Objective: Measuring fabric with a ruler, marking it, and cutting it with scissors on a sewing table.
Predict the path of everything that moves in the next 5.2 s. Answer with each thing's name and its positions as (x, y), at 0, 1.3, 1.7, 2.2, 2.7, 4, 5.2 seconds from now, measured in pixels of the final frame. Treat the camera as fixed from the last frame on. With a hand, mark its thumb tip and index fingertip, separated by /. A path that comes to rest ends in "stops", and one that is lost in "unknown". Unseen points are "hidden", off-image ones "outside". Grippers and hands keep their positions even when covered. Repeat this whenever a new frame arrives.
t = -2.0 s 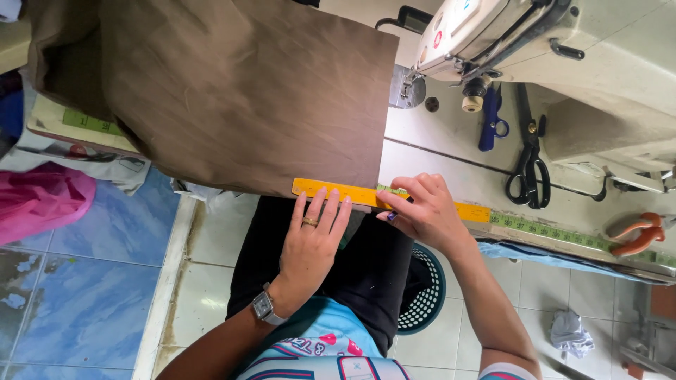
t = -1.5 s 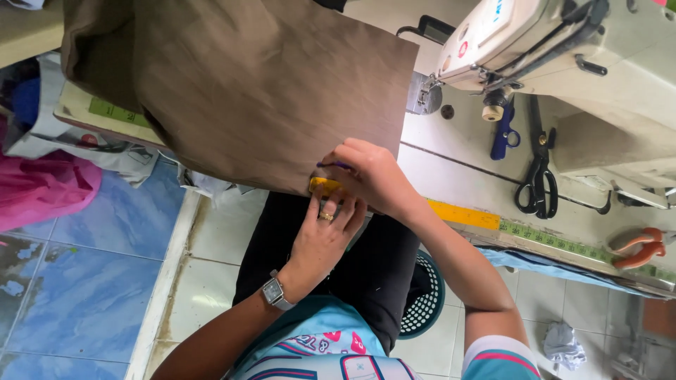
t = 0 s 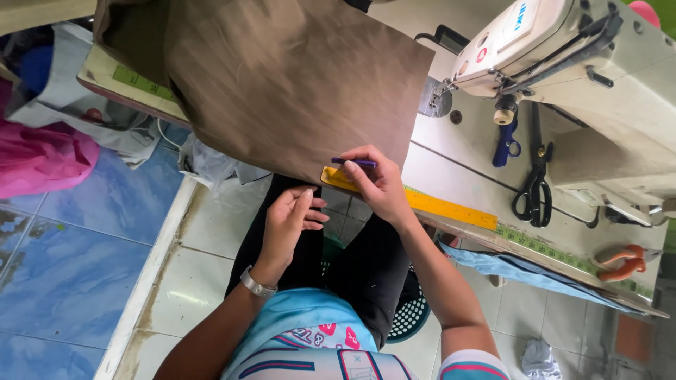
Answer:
yellow ruler: (410, 198) (408, 197) (399, 209) (402, 209) (404, 212) (383, 217) (381, 215)
purple marking pen: (354, 163) (343, 177) (335, 178) (341, 174) (408, 189) hidden hidden
brown fabric garment: (285, 90) (279, 73) (281, 71) (283, 71) (284, 68) (320, 64) (324, 62)
left hand: (309, 192)/(313, 188) (311, 172)/(318, 190) (311, 173)/(319, 190) (312, 173)/(320, 191) (312, 173)/(320, 193) (427, 79)/(441, 67) (426, 144)/(420, 136)
right hand: (347, 162)/(342, 155) (335, 175)/(334, 166) (328, 177)/(327, 173) (329, 174)/(329, 169) (406, 180)/(393, 185) (411, 221)/(406, 190) (406, 231)/(407, 191)

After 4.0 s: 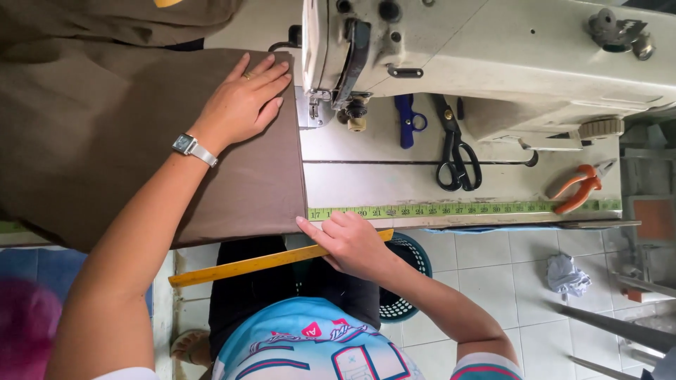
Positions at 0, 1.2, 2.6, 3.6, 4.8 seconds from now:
yellow ruler: (283, 258) (284, 254) (271, 259) (265, 255) (306, 203)
brown fabric garment: (153, 137) (152, 136) (145, 138) (133, 150) (117, 146)
left hand: (278, 99)/(289, 79) (309, 162)/(299, 157) (282, 176)/(301, 156) (228, 141)/(241, 120) (197, 242)/(204, 225)
right hand: (326, 241)/(301, 219) (326, 250)/(304, 218) (319, 246)/(300, 221) (339, 236)/(312, 211) (291, 234)/(283, 225)

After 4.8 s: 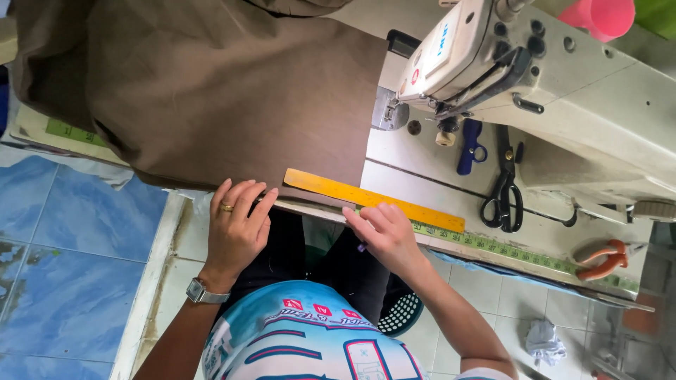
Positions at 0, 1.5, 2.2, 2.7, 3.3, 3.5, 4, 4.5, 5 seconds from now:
yellow ruler: (374, 201) (383, 207) (387, 206) (387, 220) (380, 216) stops
purple marking pen: (362, 247) (408, 229) (415, 229) (413, 239) (406, 234) stops
brown fabric garment: (227, 95) (232, 108) (243, 113) (239, 113) stops
left hand: (263, 207)/(275, 192) (336, 234)/(349, 217) (362, 221)/(360, 223) (287, 228)/(298, 217) (263, 219)/(277, 207) (271, 218)/(288, 204) (268, 219)/(291, 205) stops
right hand: (352, 225)/(346, 215) (390, 219)/(393, 198) (394, 219)/(398, 201) (390, 230)/(385, 216) (386, 227)/(379, 215) (385, 227)/(379, 213) (388, 225)/(381, 213) (387, 224)/(379, 212) (387, 222)/(377, 208)

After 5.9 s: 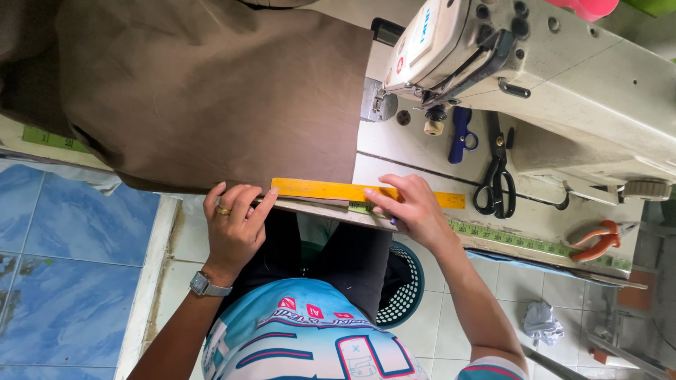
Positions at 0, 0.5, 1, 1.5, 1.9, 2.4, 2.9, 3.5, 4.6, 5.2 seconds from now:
yellow ruler: (368, 193) (368, 195) (364, 192) (369, 194) (370, 193) (365, 191) (389, 192) (398, 194) stops
purple marking pen: (394, 220) (321, 212) (319, 212) (327, 171) (307, 176) (346, 172) (401, 195) (408, 199) (407, 203) (410, 205)
left hand: (248, 208)/(276, 192) (246, 209)/(277, 191) (286, 213)/(303, 193) (288, 214)/(309, 196) (288, 214)/(307, 197) (286, 213)/(306, 196) (285, 213)/(310, 198) (289, 214)/(314, 202) (307, 213)/(327, 197) (317, 217)/(340, 202)
right hand: (379, 206)/(366, 193) (318, 195)/(303, 183) (315, 196)/(300, 181) (324, 179)/(319, 168) (314, 180)/(305, 173) (345, 180)/(337, 168) (390, 200)/(384, 183) (398, 204)/(390, 187) (400, 206)/(389, 190) (402, 208)/(392, 189)

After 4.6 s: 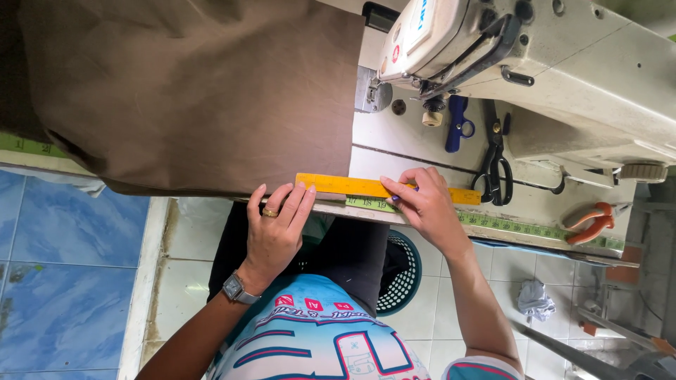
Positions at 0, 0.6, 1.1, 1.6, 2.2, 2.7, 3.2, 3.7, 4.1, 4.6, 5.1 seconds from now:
yellow ruler: (388, 189) (390, 190) (428, 185) (462, 208) (412, 119) (415, 146) (413, 175) (415, 188) (415, 189) (400, 177) (401, 180)
purple marking pen: (399, 195) (402, 197) (444, 201) (474, 225) (418, 133) (425, 161) (422, 188) (424, 202) (424, 202) (402, 188) (405, 191)
brown fabric garment: (195, 95) (195, 95) (195, 95) (199, 91) (197, 96) (173, 101) (169, 103) (164, 102) (166, 104) (164, 102) (171, 104)
left hand: (296, 209)/(316, 193) (307, 213)/(330, 197) (318, 196)/(344, 175) (354, 177)/(365, 132) (331, 141)/(341, 120) (281, 113)/(289, 77) (302, 64)/(301, 56) (272, 51)/(263, 48) (267, 46)/(260, 45) (286, 58)/(288, 51) (339, 92)/(336, 83)
right hand: (392, 199)/(380, 182) (394, 200)/(383, 181) (434, 199)/(434, 177) (463, 219)/(468, 200) (410, 129)/(413, 107) (414, 157)/(417, 134) (412, 184)/(411, 163) (413, 199)/(415, 180) (413, 198)/(414, 180) (398, 186)/(394, 168) (399, 189)/(396, 169)

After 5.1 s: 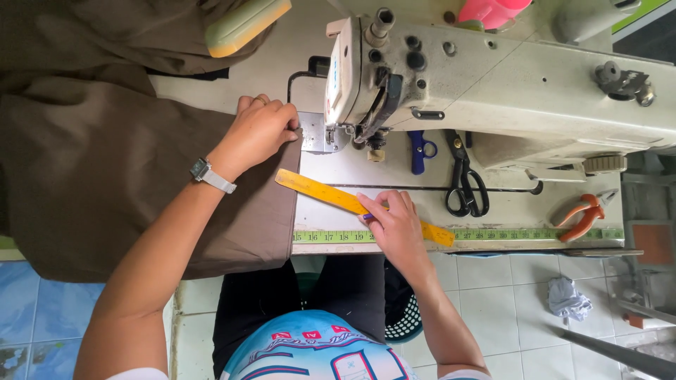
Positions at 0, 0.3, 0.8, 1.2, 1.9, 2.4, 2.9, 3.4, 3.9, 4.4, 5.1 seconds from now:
yellow ruler: (364, 207) (365, 208) (382, 209) (377, 189) (338, 168) (336, 164) (328, 162) (323, 161) (329, 164) stops
purple marking pen: (370, 216) (369, 218) (386, 216) (384, 197) (347, 175) (343, 171) (342, 171) (325, 167) (317, 169) (271, 131) (347, 184)
left hand: (292, 137)/(287, 130) (290, 132)/(284, 131) (295, 130)/(290, 134) (269, 149)/(287, 130) (278, 160)/(285, 140) (277, 158)/(284, 152) (277, 164)/(285, 149) (301, 182)/(291, 148) (300, 181)/(293, 149) stops
right hand: (364, 216)/(357, 198) (364, 218)/(358, 199) (380, 219)/(376, 198) (375, 198)/(368, 177) (344, 176)/(331, 159) (341, 172)/(329, 155) (337, 172)/(327, 154) (316, 171)/(316, 162) (303, 171)/(301, 161) (265, 134)/(262, 122) (344, 173)/(333, 183)

